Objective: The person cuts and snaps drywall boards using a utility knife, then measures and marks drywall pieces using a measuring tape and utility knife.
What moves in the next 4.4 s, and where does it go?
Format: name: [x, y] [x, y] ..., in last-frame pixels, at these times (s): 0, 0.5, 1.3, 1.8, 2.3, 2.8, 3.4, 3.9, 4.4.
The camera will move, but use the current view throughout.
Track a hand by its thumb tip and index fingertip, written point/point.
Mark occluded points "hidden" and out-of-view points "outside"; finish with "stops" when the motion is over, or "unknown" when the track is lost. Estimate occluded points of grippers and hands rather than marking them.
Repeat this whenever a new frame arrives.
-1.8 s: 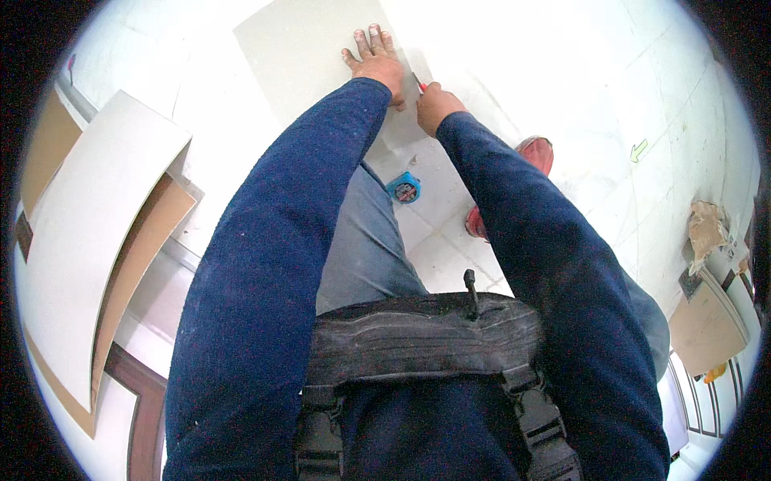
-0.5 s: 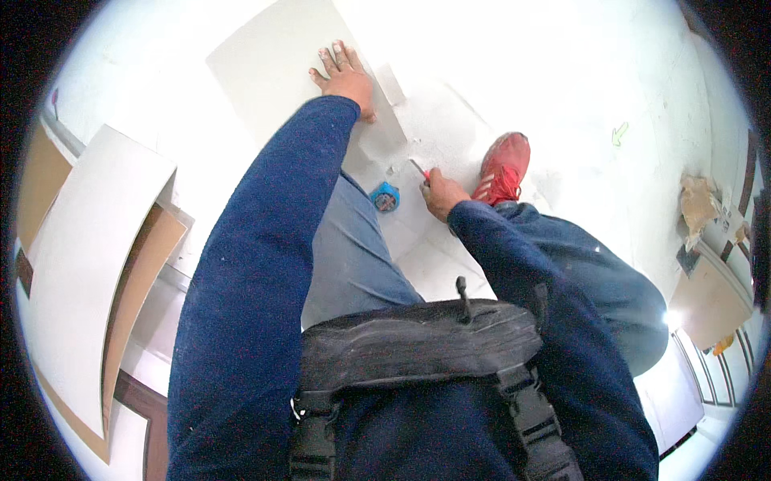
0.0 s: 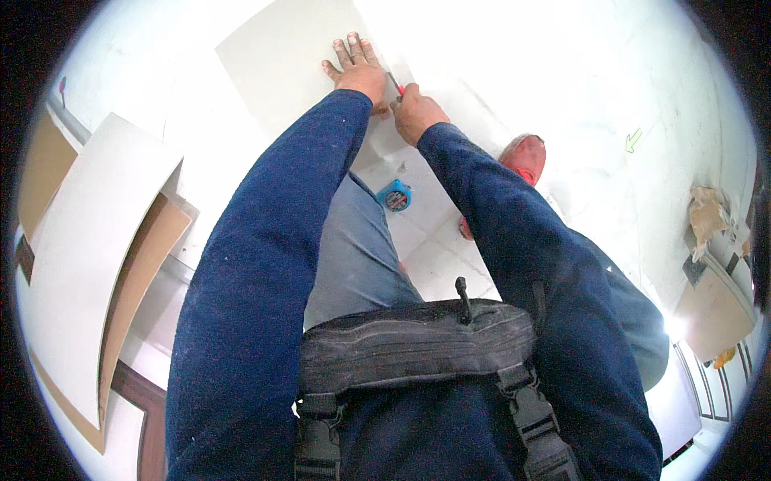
red utility knife: [400, 90] [400, 81] [437, 157] [393, 67] [389, 61] [452, 168] [482, 74] [276, 66] [254, 85]
short rectangular drywall piece: [304, 75] [304, 75] [304, 75] [304, 75] [304, 75] [304, 75] [290, 90] [216, 164] [216, 164]
right hand: [393, 105]/[410, 100] [393, 97]/[411, 92] [431, 163]/[446, 158] [392, 84]/[407, 81] [390, 87]/[399, 77] [445, 184]/[458, 174] [488, 90]/[490, 68] [243, 90]/[263, 64] [208, 107]/[218, 72]

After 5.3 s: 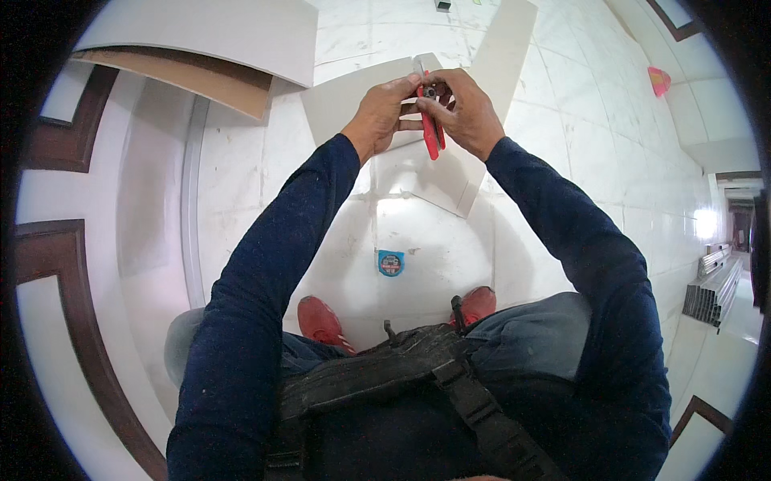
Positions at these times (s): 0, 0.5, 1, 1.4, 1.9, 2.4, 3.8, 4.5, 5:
red utility knife: [429, 114] [434, 115] [450, 95] [415, 95] [493, 168] [482, 198] [490, 200] stops
short rectangular drywall piece: [361, 102] [361, 102] [361, 102] [361, 102] [384, 104] [388, 109] [280, 185] stops
blue tape measure: [390, 262] [390, 262] [390, 262] [390, 262] [390, 262] [390, 262] [390, 260] [386, 231] [387, 225]
left hand: [417, 74]/[430, 85] [417, 73]/[432, 84] [436, 74]/[448, 74] [392, 58]/[416, 69] [358, 154]/[335, 135] [334, 144]/[318, 147] [398, 258]/[398, 231] [386, 244]/[394, 216] [399, 235]/[394, 201]
right hand: [424, 101]/[428, 82] [426, 88]/[430, 77] [450, 76]/[454, 68] [431, 93]/[426, 75] [487, 184]/[488, 194] [468, 212]/[469, 207] stops

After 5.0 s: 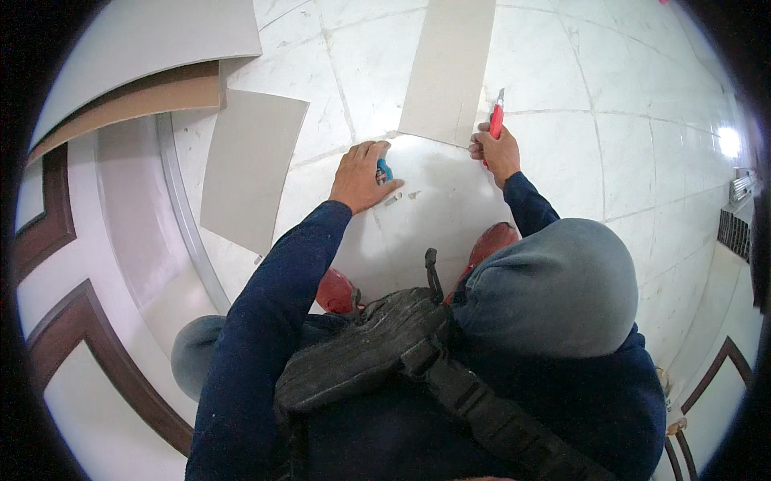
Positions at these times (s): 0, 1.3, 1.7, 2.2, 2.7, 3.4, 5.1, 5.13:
red utility knife: [496, 121] [476, 125] [478, 127] [485, 132] [474, 133] [450, 161] [481, 77] [478, 76]
blue tape measure: [382, 172] [388, 176] [384, 177] [384, 177] [385, 176] [421, 171] [452, 54] [448, 54]
left hand: [398, 181]/[384, 144] [385, 194]/[387, 160] [341, 159]/[334, 140] [228, 181]/[201, 176] [390, 189]/[379, 153] [423, 185]/[420, 149] [421, 142]/[410, 144] [420, 143]/[410, 144]
right hand: [480, 134]/[480, 129] [461, 138]/[459, 134] [463, 139]/[460, 134] [470, 144]/[466, 136] [460, 143]/[459, 146] [440, 155]/[427, 162] [443, 43]/[450, 28] [441, 43]/[448, 28]

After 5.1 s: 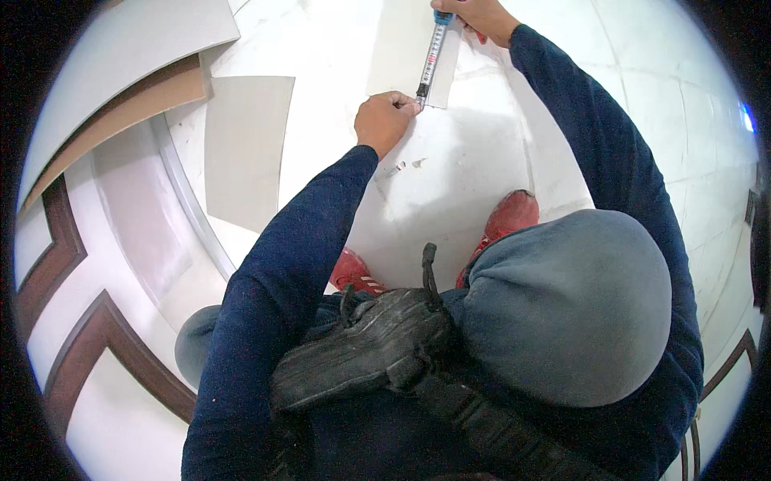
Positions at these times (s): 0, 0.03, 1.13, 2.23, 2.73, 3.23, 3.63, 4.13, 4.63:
red utility knife: [478, 35] [475, 35] [459, 70] [461, 71] [443, 25] [416, 175] [431, 152] [454, 143] [464, 52]
short rectangular drywall piece: [247, 149] [247, 149] [247, 149] [247, 149] [247, 149] [247, 149] [252, 143] [264, 142] [306, 116]
blue tape measure: [443, 13] [439, 13] [439, 15] [439, 15] [442, 30] [409, 179] [400, 217] stops
left hand: [419, 109]/[409, 111] [419, 109]/[408, 110] [417, 100]/[425, 61] [416, 104]/[425, 61] [416, 108]/[421, 101] [354, 124]/[355, 119] [258, 158]/[222, 145] [249, 162]/[215, 152] [249, 127]/[250, 127]
right hand: [431, 2]/outside [429, 3]/outside [462, 80]/[467, 68] [472, 77]/[472, 69] [442, 43]/[441, 19] [411, 185]/[423, 160] [424, 166]/[433, 156] [440, 154]/[448, 152] [456, 63]/[461, 53]

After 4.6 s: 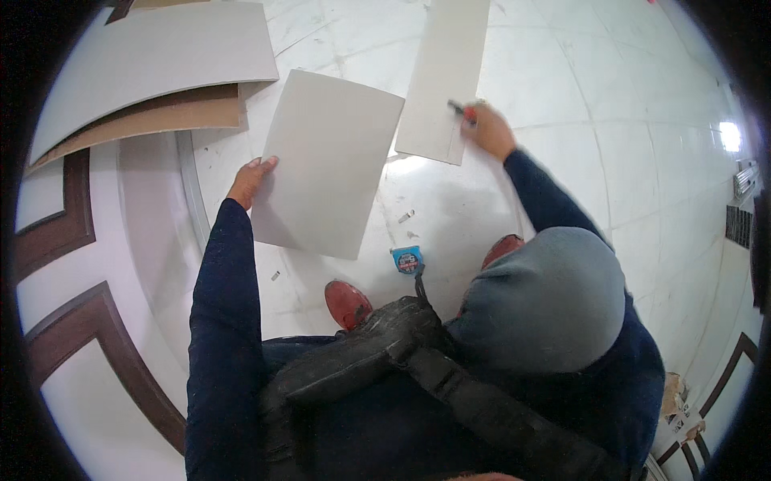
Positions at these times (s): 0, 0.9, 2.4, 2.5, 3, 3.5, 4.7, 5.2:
red utility knife: [466, 113] [484, 177] [425, 203] [437, 201] [460, 182] [460, 182] [453, 188] [456, 187]
short rectangular drywall piece: [325, 162] [321, 156] [330, 161] [345, 157] [368, 157] [372, 152] stops
long narrow drywall strip: [448, 66] [463, 82] [496, 83] stops
left hand: [273, 164]/[271, 165] [427, 126]/[413, 107] [275, 162]/[283, 166] [290, 161]/[298, 166] [319, 162]/[322, 189] [324, 163]/[321, 193] stops
right hand: [460, 123]/[464, 114] [474, 167]/[473, 173] [408, 197]/[400, 192] [422, 197]/[417, 192] [451, 186]/[456, 176] stops

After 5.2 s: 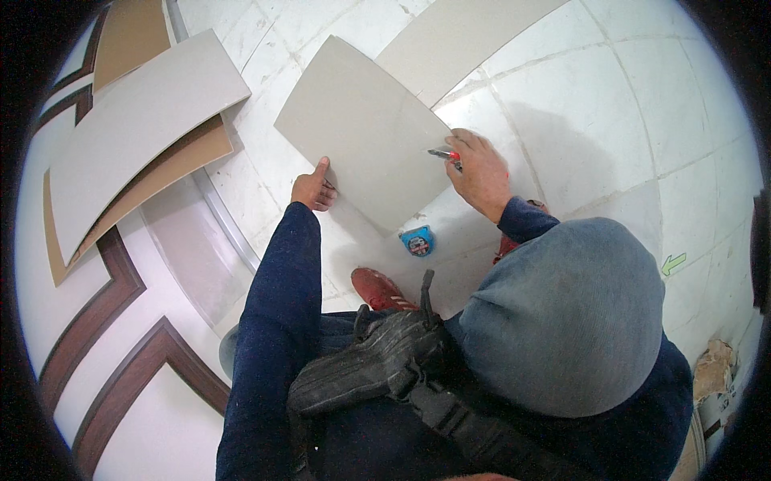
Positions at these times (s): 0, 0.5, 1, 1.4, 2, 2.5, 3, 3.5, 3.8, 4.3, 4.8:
red utility knife: [454, 158] [465, 169] [470, 172] [468, 175] [471, 174] [470, 87] [426, 88] [414, 87] [414, 84] [429, 100] [436, 93]
left hand: [327, 156]/[328, 186] [404, 114]/[367, 75] [413, 120]/[369, 67] [413, 120]/[370, 65] [412, 121]/[369, 66] [415, 122]/[377, 71] [421, 116]/[379, 67] [417, 105]/[379, 66] [418, 108]/[380, 66] [422, 111]/[380, 65] unknown
right hand: [453, 162]/[452, 140] [460, 169]/[453, 143] [464, 175]/[455, 144] [466, 176]/[453, 144] [466, 178]/[454, 145] [467, 105]/[477, 93] [423, 98]/[439, 97] [415, 94]/[430, 94] [420, 91]/[429, 92] [436, 109]/[445, 109] [435, 101]/[452, 101]

